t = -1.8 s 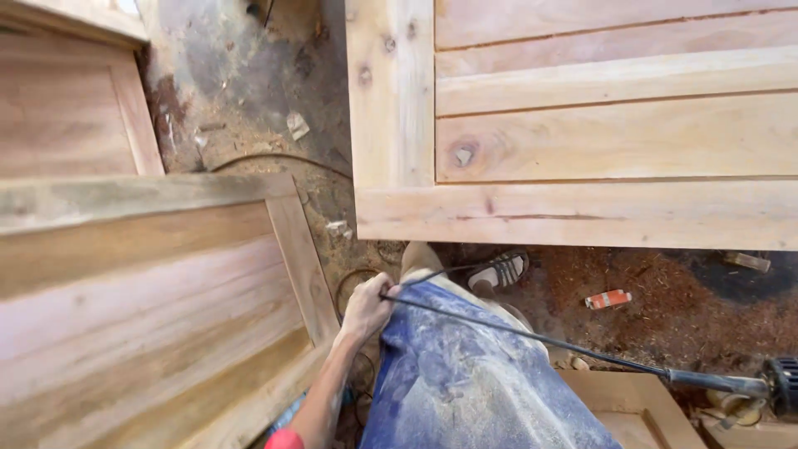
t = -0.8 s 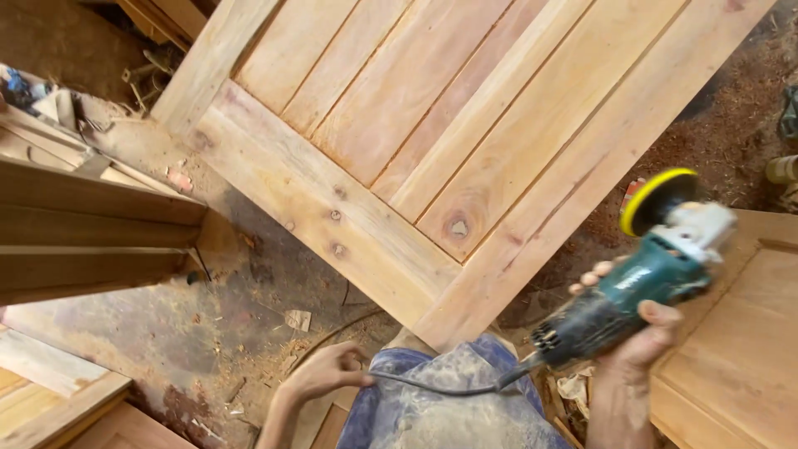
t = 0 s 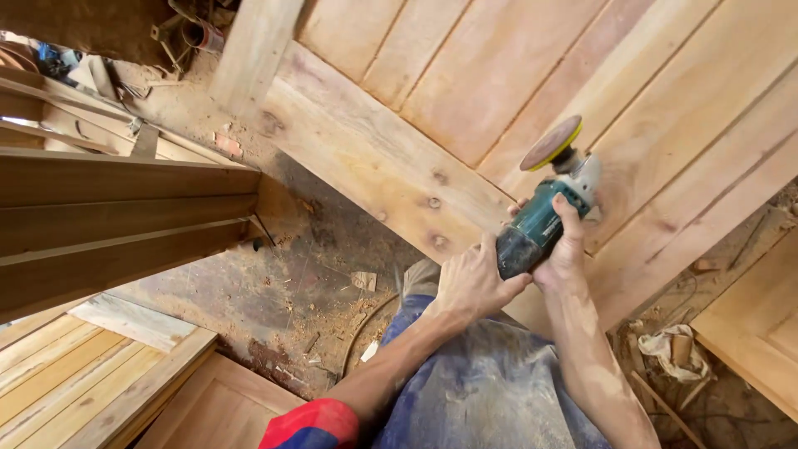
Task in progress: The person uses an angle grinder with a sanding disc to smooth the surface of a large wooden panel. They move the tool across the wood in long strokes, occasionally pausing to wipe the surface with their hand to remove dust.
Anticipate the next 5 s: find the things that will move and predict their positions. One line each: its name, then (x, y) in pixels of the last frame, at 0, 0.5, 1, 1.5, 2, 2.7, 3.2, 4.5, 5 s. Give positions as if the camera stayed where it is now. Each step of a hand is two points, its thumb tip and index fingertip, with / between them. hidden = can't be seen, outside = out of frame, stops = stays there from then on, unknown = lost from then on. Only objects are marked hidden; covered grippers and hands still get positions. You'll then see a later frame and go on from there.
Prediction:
teal angle grinder with sanding disc: (544, 212) (496, 211) (489, 209) (487, 208) (491, 199) (530, 147) (537, 137) (552, 108) (543, 118)
black power cord: (466, 329) (379, 281) (371, 279) (368, 266) (370, 265) hidden hidden hidden hidden
left hand: (530, 277)/(495, 250) (480, 273)/(454, 253) (474, 269)/(451, 251) (472, 268)/(450, 251) (478, 260)/(456, 245) (502, 209)/(484, 193) (509, 197)/(489, 185) (531, 173)/(517, 131) (523, 179)/(506, 146)
right hand: (552, 192)/(533, 194) (495, 195)/(487, 199) (490, 194)/(484, 200) (485, 194)/(482, 201) (489, 187)/(489, 195) (532, 133)/(539, 147) (539, 123)/(552, 141) (561, 98)/(559, 107) (551, 108)/(552, 115)

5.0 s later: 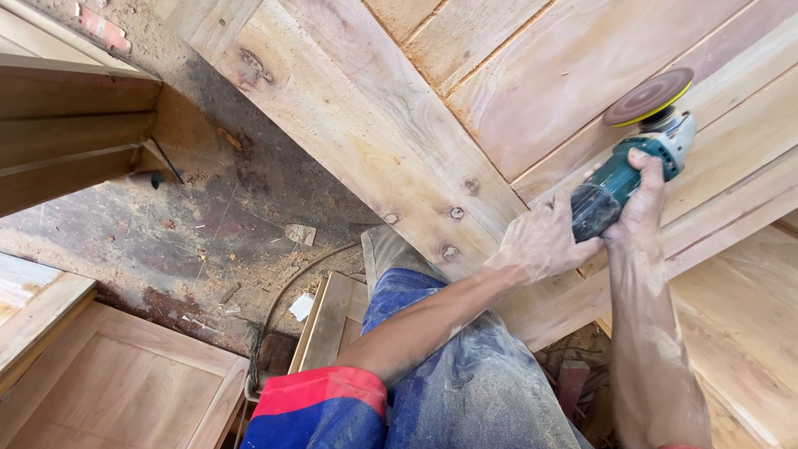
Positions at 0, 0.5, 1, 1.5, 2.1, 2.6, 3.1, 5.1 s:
teal angle grinder with sanding disc: (627, 168) (715, 103) (797, 41) (715, 108) (718, 299) (782, 411) outside hidden
black power cord: hidden (505, 244) (528, 217) (508, 260) (473, 327) (497, 319) (507, 377) (549, 365)
left hand: (601, 240)/(573, 185) (582, 91)/(557, 38) (572, 52)/outside (571, 54)/outside (479, 363)/(463, 320) (433, 326)/(432, 323) (451, 422)/(458, 394) (333, 386)/(325, 375)
right hand: (635, 157)/(623, 158) (744, 72)/(727, 81) outside (730, 79)/(716, 88) (750, 292)/(727, 266) outside/(796, 380) outside unknown

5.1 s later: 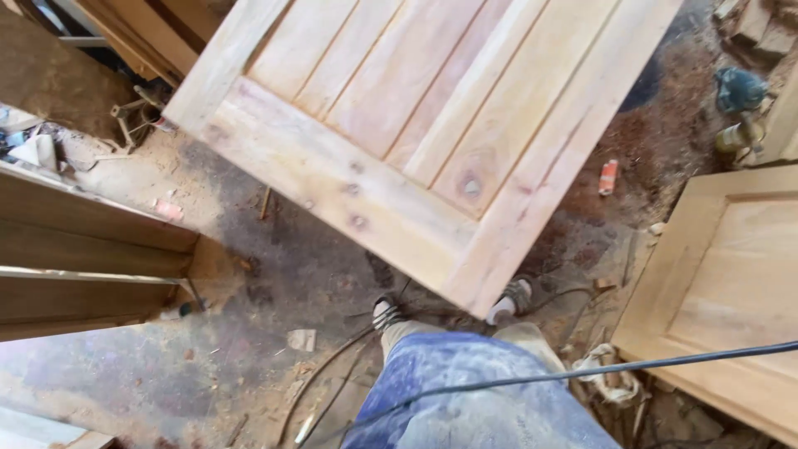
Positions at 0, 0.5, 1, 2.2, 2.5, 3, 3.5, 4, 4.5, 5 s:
teal angle grinder with sanding disc: hidden hidden (680, 29) outside (513, 11) (490, 23) (488, 31) (503, 3) outside outside
black power cord: (549, 377) hidden hidden (424, 172) stops

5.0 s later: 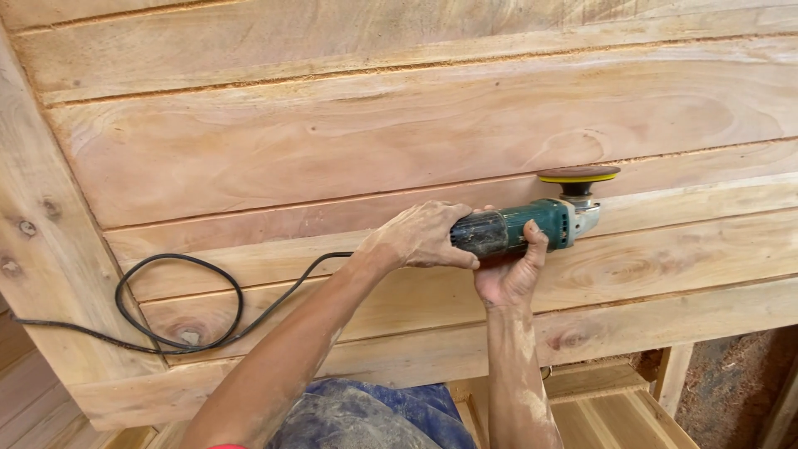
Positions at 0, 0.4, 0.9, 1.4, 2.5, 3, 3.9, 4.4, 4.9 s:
teal angle grinder with sanding disc: (530, 223) (580, 213) (658, 202) (708, 199) (403, 248) (286, 283) (750, 247) outside outside
black power cord: (206, 343) (206, 343) (206, 343) (206, 343) (206, 343) (206, 343) (206, 343) (480, 219) (493, 237)
left hand: (479, 266)/(472, 223) (527, 255)/(517, 219) (603, 237)/(587, 205) (655, 235)/(634, 204) (345, 297)/(351, 254) (223, 350)/(241, 285) (675, 344)/(656, 259) (524, 206)/(547, 180) (561, 191)/(562, 164)
right hand: (529, 222)/(499, 210) (585, 208)/(551, 201) (664, 192)/(622, 188) (718, 190)/(674, 187) (400, 237)/(382, 233) (284, 266)/(282, 262) (776, 237)/(729, 231) outside outside

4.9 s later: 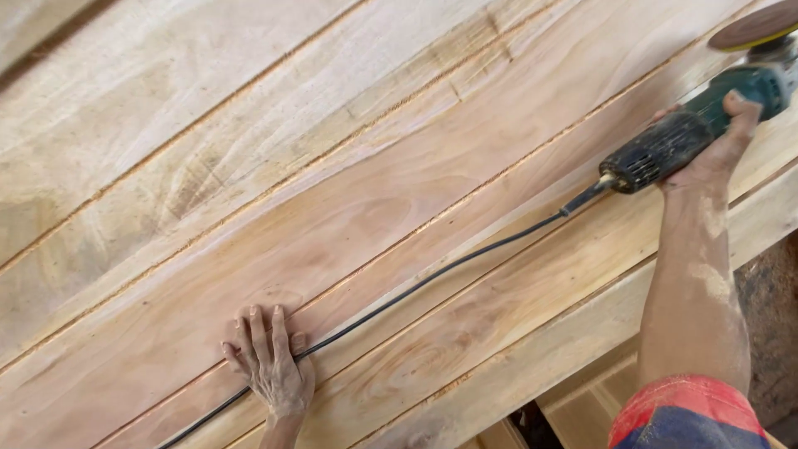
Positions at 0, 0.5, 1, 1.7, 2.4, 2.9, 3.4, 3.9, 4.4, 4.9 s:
teal angle grinder with sanding disc: (708, 112) (697, 119) (694, 111) (661, 128) (607, 166) (538, 218) (474, 264) (421, 300) (403, 315) (312, 443)
black power cord: (368, 317) (370, 333) (371, 332) (360, 340) (363, 332) (371, 315) (377, 308) (378, 317) (285, 340) (209, 389)
left hand: (292, 337)/(278, 312) (295, 335)/(280, 311) (296, 333)/(281, 310) (296, 332)/(281, 307) (292, 333)/(278, 308) (290, 335)/(274, 310) (292, 334)/(274, 309) (292, 335)/(275, 310) (283, 347)/(267, 325) (206, 411)/(168, 397)
right hand: (730, 100)/(696, 103) (723, 95)/(691, 101) (722, 81)/(684, 96) (683, 99)/(654, 115) (617, 146)/(604, 153) (536, 199)/(534, 199) (468, 248)/(477, 241) (409, 288)/(420, 280) (383, 300)/(393, 301) (288, 432)/(304, 420)

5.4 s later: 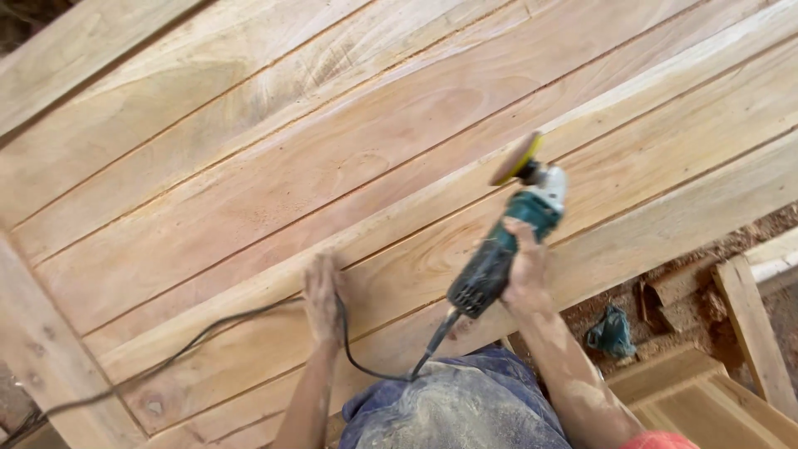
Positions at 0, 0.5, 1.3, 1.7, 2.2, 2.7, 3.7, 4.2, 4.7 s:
teal angle grinder with sanding disc: (511, 237) (682, 291) outside outside outside outside (719, 36) (591, 134) (611, 139)
black power cord: (293, 299) (347, 428) (466, 297) (523, 233) (518, 202) (511, 188) (432, 219) (455, 298) (474, 366)
left hand: (338, 273)/(332, 253) (377, 399)/(394, 393) unknown
right hand: (503, 211)/(500, 220) (688, 293)/(664, 271) outside outside outside outside (727, 14)/(709, 30) (576, 125)/(572, 133) (598, 132)/(596, 137)

